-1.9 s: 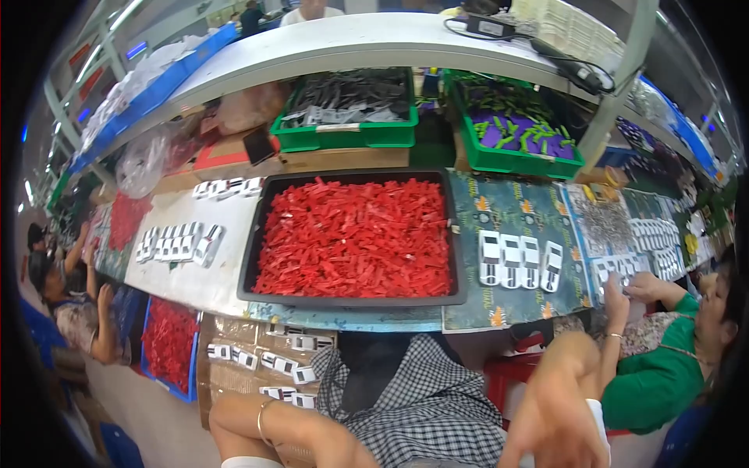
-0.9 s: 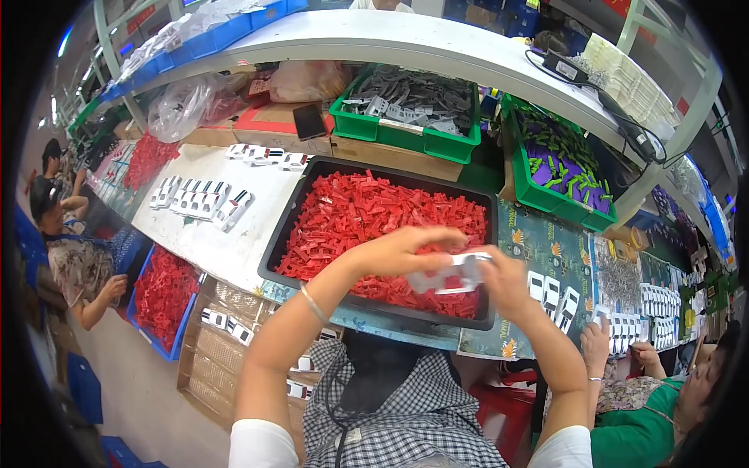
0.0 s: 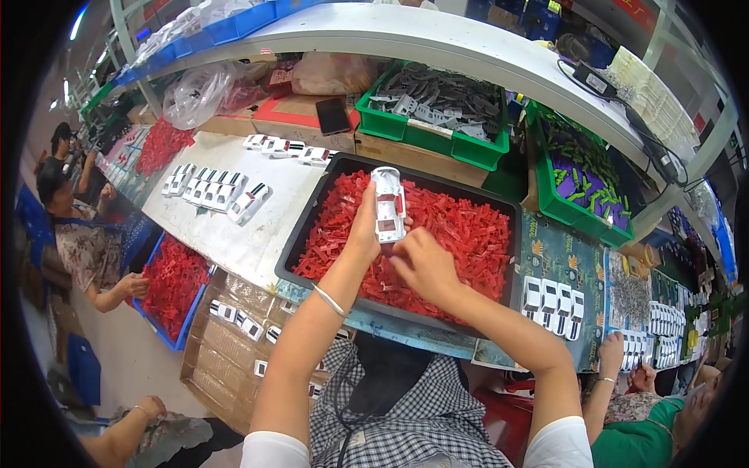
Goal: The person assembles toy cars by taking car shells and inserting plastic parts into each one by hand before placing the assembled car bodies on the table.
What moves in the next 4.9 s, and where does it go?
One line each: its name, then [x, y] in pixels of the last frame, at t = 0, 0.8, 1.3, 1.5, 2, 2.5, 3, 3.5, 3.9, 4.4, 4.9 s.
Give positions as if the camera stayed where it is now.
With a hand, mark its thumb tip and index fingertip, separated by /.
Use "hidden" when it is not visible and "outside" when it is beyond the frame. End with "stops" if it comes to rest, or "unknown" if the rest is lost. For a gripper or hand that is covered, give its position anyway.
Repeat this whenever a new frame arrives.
white toy car shell: [389, 205] [429, 229] [428, 229] [427, 231] [428, 230] [431, 234] [429, 233] [428, 239] [427, 241] [425, 241] [299, 180]
left hand: [372, 183]/[400, 190] [410, 213]/[427, 218] [409, 211]/[428, 216] [409, 211]/[428, 217] [408, 209]/[428, 216] [416, 216]/[429, 220] [421, 225]/[430, 222] [425, 233]/[429, 224] [421, 233]/[424, 226] [420, 236]/[425, 224] [296, 191]/[296, 168]
right hand: [399, 262]/[402, 249] [421, 254]/[417, 246] [423, 251]/[426, 244] [425, 256]/[422, 247] [428, 257]/[427, 249] [431, 241]/[432, 235] [432, 235]/[438, 218] [432, 230]/[436, 212] [429, 232]/[435, 212] [427, 233]/[433, 217] [440, 226]/[447, 200]

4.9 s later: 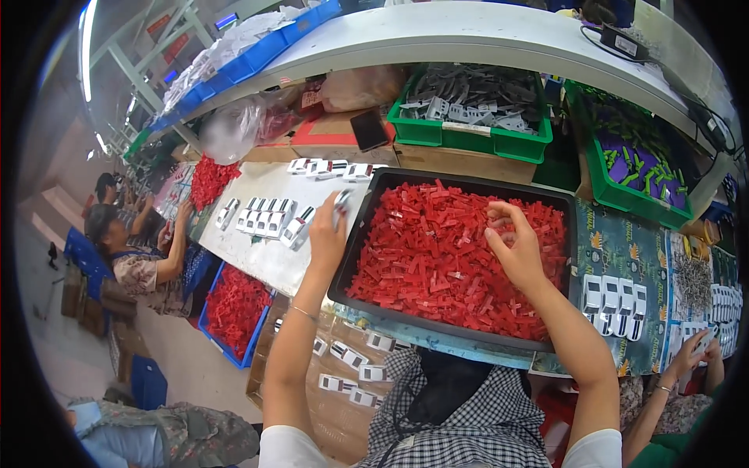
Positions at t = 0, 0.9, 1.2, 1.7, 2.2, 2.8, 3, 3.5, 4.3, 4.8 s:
white toy car shell: [341, 205] [289, 220] stops
white toy car shell: [592, 301] [592, 301] [587, 304] [542, 276] [452, 207] [466, 219] [473, 225] stops
small red plastic part: hidden hidden hidden hidden hidden [493, 233] [470, 222] [476, 221] stops
left hand: [341, 215]/[336, 193] [280, 211]/[269, 195] [399, 238]/[407, 201] [519, 289]/[550, 243] [437, 189]/[457, 191] [450, 197]/[468, 202] [456, 204]/[473, 210] [459, 205]/[475, 206] stops
right hand: [488, 234]/[492, 206] [581, 305]/[592, 274] [581, 340]/[584, 308] [559, 282]/[556, 261] [510, 265]/[508, 259] [500, 244]/[497, 227] [475, 231]/[476, 219] [483, 240]/[484, 233] [483, 236]/[485, 232] [483, 233]/[485, 229]

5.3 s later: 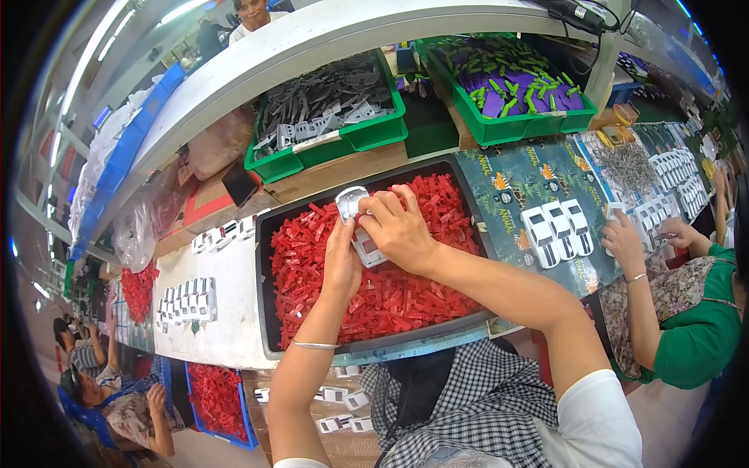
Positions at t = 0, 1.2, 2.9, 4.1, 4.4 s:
white toy car shell: [360, 226] [371, 238] [216, 317] stops
black pouch with cable: [419, 384] [419, 384] [419, 384] [425, 395] [333, 452]
left hand: [346, 219]/[355, 204] [367, 227]/[367, 218] [215, 303]/[195, 295] [404, 415]/[400, 413] [282, 456]/[276, 446]
right hand: [371, 228]/[371, 221] [371, 225]/[365, 199] [370, 224]/[363, 198] [432, 359]/[426, 348] [386, 425]/[337, 407]

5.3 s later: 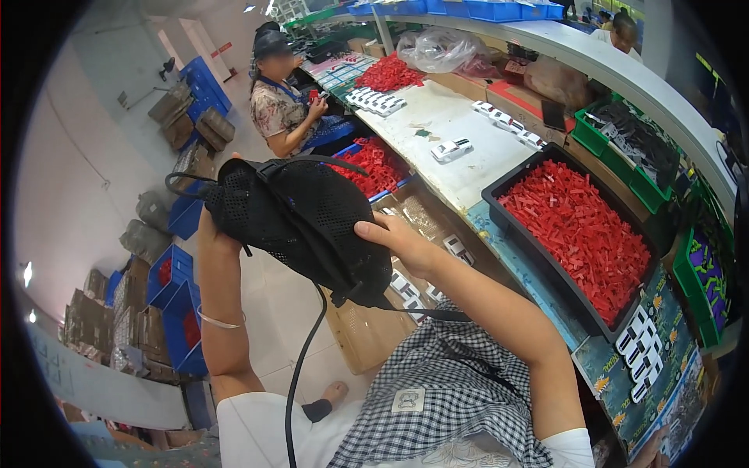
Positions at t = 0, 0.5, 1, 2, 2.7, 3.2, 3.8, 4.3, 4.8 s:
white toy car shell: [631, 330] [631, 330] [631, 330] [631, 330] [651, 330] [604, 247] [591, 205] [595, 214] [597, 215]
black pouch with cable: [302, 228] [267, 194] [399, 245] [484, 343] [503, 335] stops
small red plastic part: hidden hidden hidden hidden hidden hidden [583, 261] [597, 210] [599, 210]
left hand: [223, 173]/[236, 155] [198, 156]/[192, 119] [322, 193]/[337, 182] [406, 310]/[412, 306] [558, 222]/[564, 223] [620, 234]/[622, 249] [590, 177]/[606, 195] [595, 195]/[604, 206] [596, 195]/[606, 207]
right hand: [356, 223]/[344, 224] [309, 190]/[306, 196] [446, 252]/[443, 239] [517, 369]/[536, 346] [653, 351]/[659, 347] [630, 247]/[633, 238] [585, 265]/[589, 257] [597, 223]/[597, 216] [601, 221]/[602, 214]

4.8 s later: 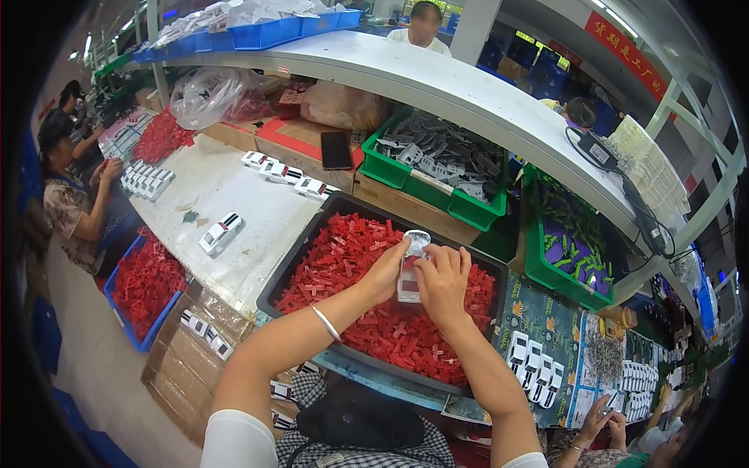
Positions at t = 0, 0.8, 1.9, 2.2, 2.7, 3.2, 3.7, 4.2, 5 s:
left hand: [405, 239]/[422, 246] [422, 256]/[427, 249] [422, 267]/[427, 258] [422, 265]/[427, 258] [414, 254]/[424, 247] [413, 253]/[423, 245] [413, 257]/[421, 250] [417, 257]/[422, 253] [418, 265]/[423, 263]
right hand: [420, 271]/[419, 265] [427, 264]/[443, 243] [427, 266]/[436, 245] [428, 265]/[441, 238] [420, 269]/[425, 263] [422, 268]/[426, 261] [420, 269]/[424, 262] [422, 264]/[439, 240] [423, 266]/[429, 248]

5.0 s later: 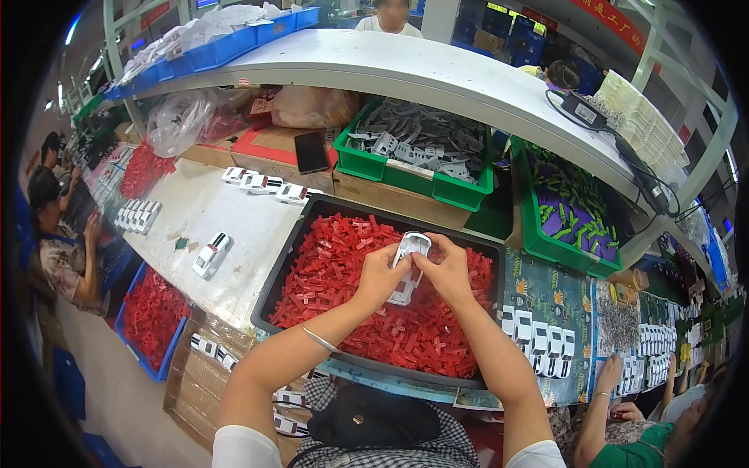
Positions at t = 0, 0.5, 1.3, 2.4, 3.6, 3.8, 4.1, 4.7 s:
white toy car shell: [407, 268] [409, 269] [230, 260] [200, 222] stops
white toy car shell: [508, 326] [508, 326] [508, 326] [508, 326] [411, 298] [356, 262] [361, 255] [399, 264]
left hand: [410, 258]/[416, 254] [412, 258]/[417, 256] [237, 269]/[235, 253] [263, 254]/[271, 241] [417, 294]/[424, 276] [359, 245]/[365, 250] [353, 233]/[366, 239] [390, 244]/[402, 251]
right hand: [415, 257]/[420, 238] [417, 256]/[421, 239] [423, 248]/[423, 232] [516, 325]/[527, 305] [431, 287]/[427, 274] [404, 272]/[401, 262] [404, 286]/[399, 278] [405, 291]/[402, 281]

